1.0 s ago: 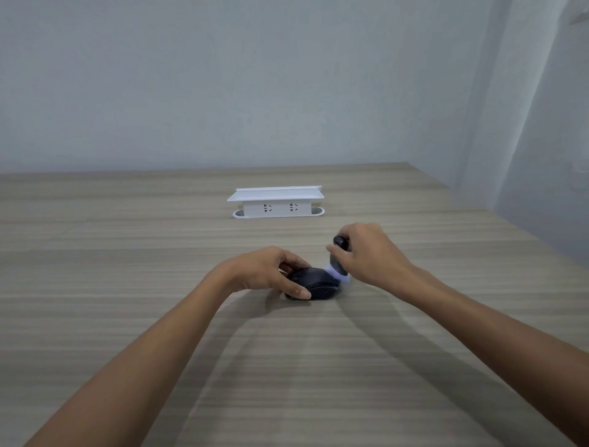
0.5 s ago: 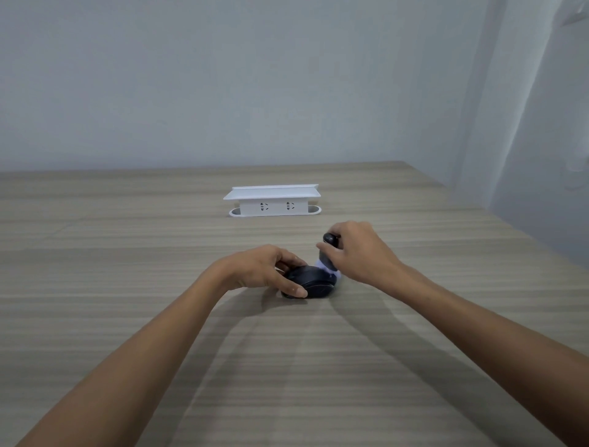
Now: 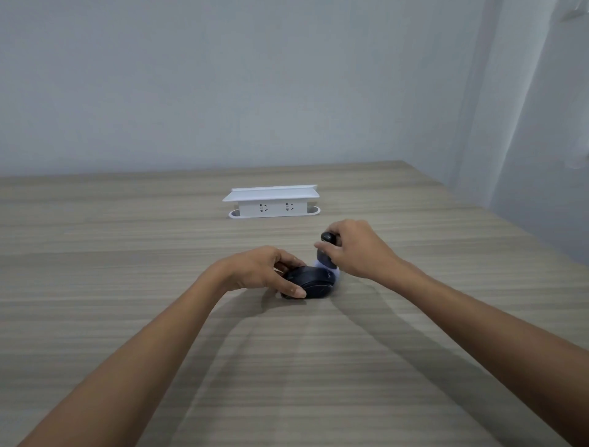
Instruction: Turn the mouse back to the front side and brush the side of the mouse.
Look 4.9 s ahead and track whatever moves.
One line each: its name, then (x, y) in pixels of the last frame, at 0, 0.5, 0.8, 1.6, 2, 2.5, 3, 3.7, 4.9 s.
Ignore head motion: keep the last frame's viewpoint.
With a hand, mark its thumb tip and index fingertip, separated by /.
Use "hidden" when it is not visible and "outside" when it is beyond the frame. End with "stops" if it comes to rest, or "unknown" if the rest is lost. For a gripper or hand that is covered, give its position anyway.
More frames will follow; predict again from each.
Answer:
black computer mouse: (309, 282) (309, 281) (305, 277) (306, 275) (306, 274) (306, 274) (307, 274) (300, 277) (289, 283)
black brush with lavender bristles: (327, 255) (340, 260) (341, 267) (342, 271) (343, 268) (342, 267) (342, 263) (339, 269) (320, 271)
left hand: (302, 295)/(309, 273) (302, 291)/(311, 270) (295, 286)/(306, 261) (294, 286)/(307, 263) (294, 286)/(305, 264) (294, 287)/(305, 263) (294, 287)/(306, 262) (277, 256)/(276, 244) (287, 272)/(289, 263)
right hand: (319, 240)/(335, 252) (349, 246)/(356, 254) (351, 261)/(357, 267) (354, 274)/(356, 283) (356, 271)/(358, 278) (356, 270)/(358, 265) (352, 265)/(355, 262) (352, 266)/(357, 272) (332, 268)/(337, 268)

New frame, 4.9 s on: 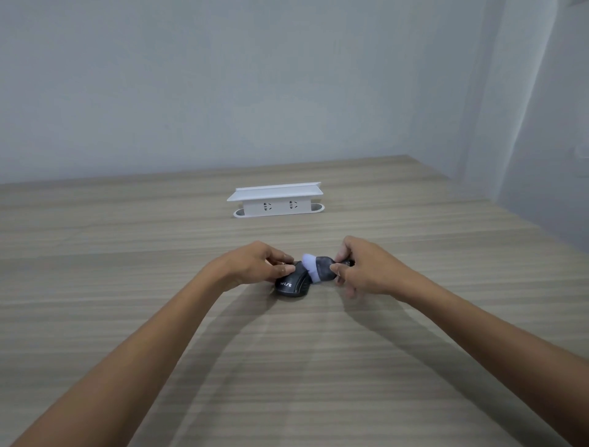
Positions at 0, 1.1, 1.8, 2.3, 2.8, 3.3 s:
black computer mouse: (294, 280) (299, 277) (306, 274) (312, 268) stops
black brush with lavender bristles: (324, 268) (330, 259) (325, 252) (345, 243) (358, 234) (374, 268)
left hand: (291, 269)/(293, 261) (302, 290)/(293, 253) (293, 288)/(296, 253) (297, 282)/(301, 251) (302, 275)/(305, 247) (293, 254)/(289, 240)
right hand: (336, 265)/(341, 264) (335, 249)/(339, 250) (330, 241)/(334, 243) (352, 233)/(354, 235) (363, 229)/(370, 233) (391, 294)/(384, 279)

